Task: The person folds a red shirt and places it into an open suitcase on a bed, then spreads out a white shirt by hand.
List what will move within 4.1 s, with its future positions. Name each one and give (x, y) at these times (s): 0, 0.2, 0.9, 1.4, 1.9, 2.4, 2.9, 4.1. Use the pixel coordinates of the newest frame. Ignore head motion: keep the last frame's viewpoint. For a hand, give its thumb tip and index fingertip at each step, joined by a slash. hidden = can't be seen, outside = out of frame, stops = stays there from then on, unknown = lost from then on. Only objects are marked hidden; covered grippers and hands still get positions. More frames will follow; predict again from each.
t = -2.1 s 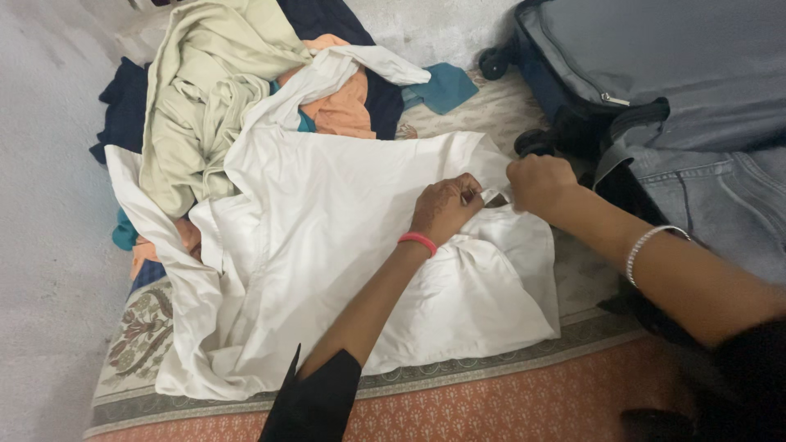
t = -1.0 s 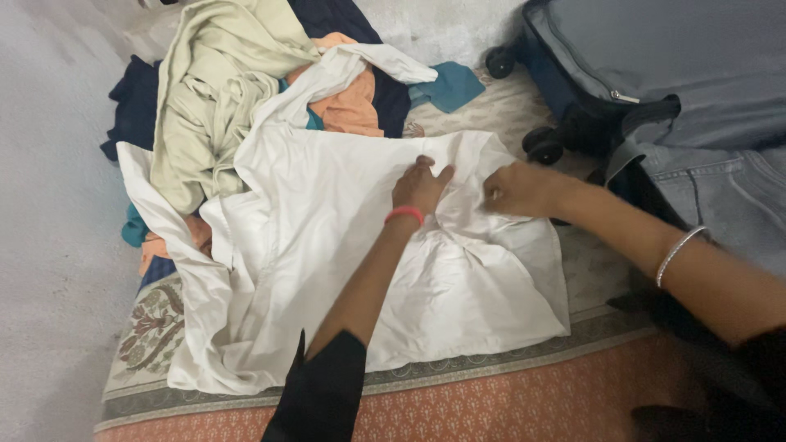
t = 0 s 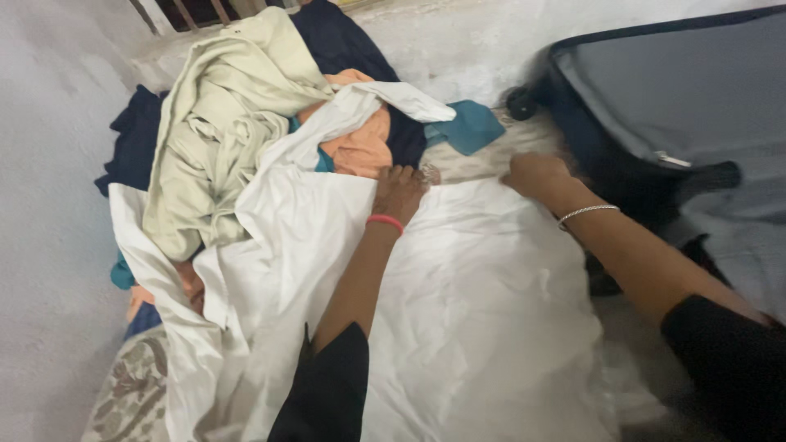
white long-sleeved shirt: (387, 307) (388, 310) (382, 290) (398, 309) (402, 313) (402, 308) (408, 306) (376, 323)
left hand: (427, 187)/(422, 180) (419, 192)/(416, 184) (485, 276)/(479, 247) (321, 332)/(301, 299) (203, 331)/(184, 324) (223, 285)/(179, 261) (217, 260)/(207, 242) outside/(299, 427)
right hand: (507, 179)/(519, 171) (504, 180)/(511, 170) (496, 254)/(497, 223) (471, 280)/(479, 240) (314, 348)/(328, 287) (318, 350)/(333, 291) (321, 349)/(333, 292) (601, 399)/(589, 382)

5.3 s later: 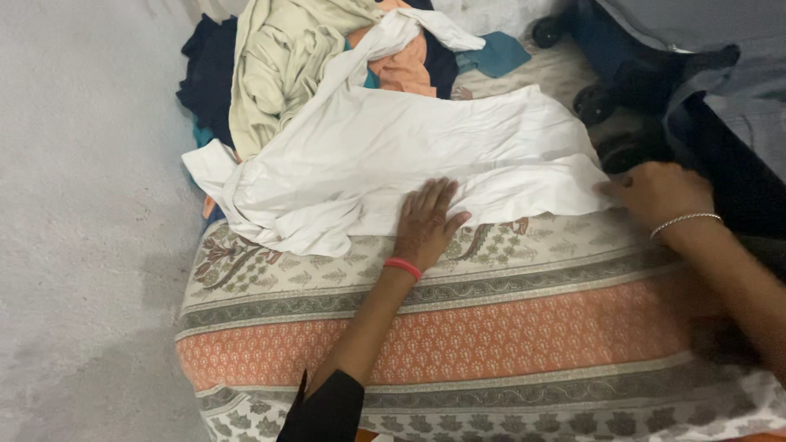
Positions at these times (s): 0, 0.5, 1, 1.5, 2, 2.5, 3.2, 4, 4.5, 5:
white long-sleeved shirt: (411, 160) (413, 167) (407, 161) (432, 166) (412, 172) (407, 173) (405, 166) (406, 168) (397, 169) (395, 176)
left hand: (468, 215)/(453, 181) (468, 226)/(451, 188) (464, 229)/(455, 191) (423, 209)/(420, 190) (256, 234)/(258, 236) (310, 100)/(299, 85) (298, 238)/(292, 227) (259, 206)/(252, 198) (259, 257)/(242, 239) (226, 229)/(233, 221)
right hand: (599, 188)/(616, 188) (599, 191)/(615, 177) (537, 190)/(545, 158) (482, 192)/(476, 157) (334, 217)/(332, 175) (332, 223)/(349, 169) (342, 210)/(367, 161) (343, 226)/(354, 180) (333, 228)/(340, 177) (336, 252)/(308, 229)

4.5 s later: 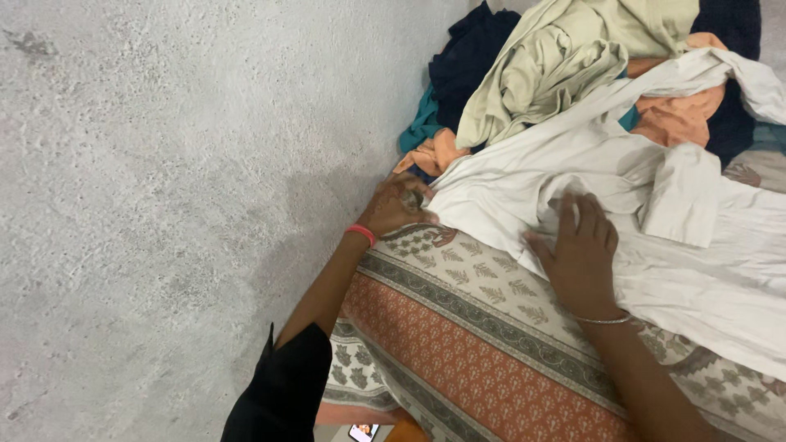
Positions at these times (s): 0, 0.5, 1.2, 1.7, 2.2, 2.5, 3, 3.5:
white long-sleeved shirt: (632, 221) (624, 226) (624, 221) (623, 220) (627, 219) (627, 223) (625, 224) (611, 221)
left hand: (435, 225)/(429, 201) (421, 186)/(431, 183) (451, 162)/(432, 144) (438, 196)/(428, 196) (431, 200)/(431, 197) (425, 221)/(423, 203) (430, 197)/(428, 202) (502, 196)/(502, 186)
right hand: (522, 241)/(560, 197) (511, 264)/(498, 228) (512, 265)/(498, 232) (513, 264)/(497, 232) (514, 266)/(499, 234) (515, 267)/(501, 235) (511, 267)/(497, 233) (614, 200)/(680, 172)

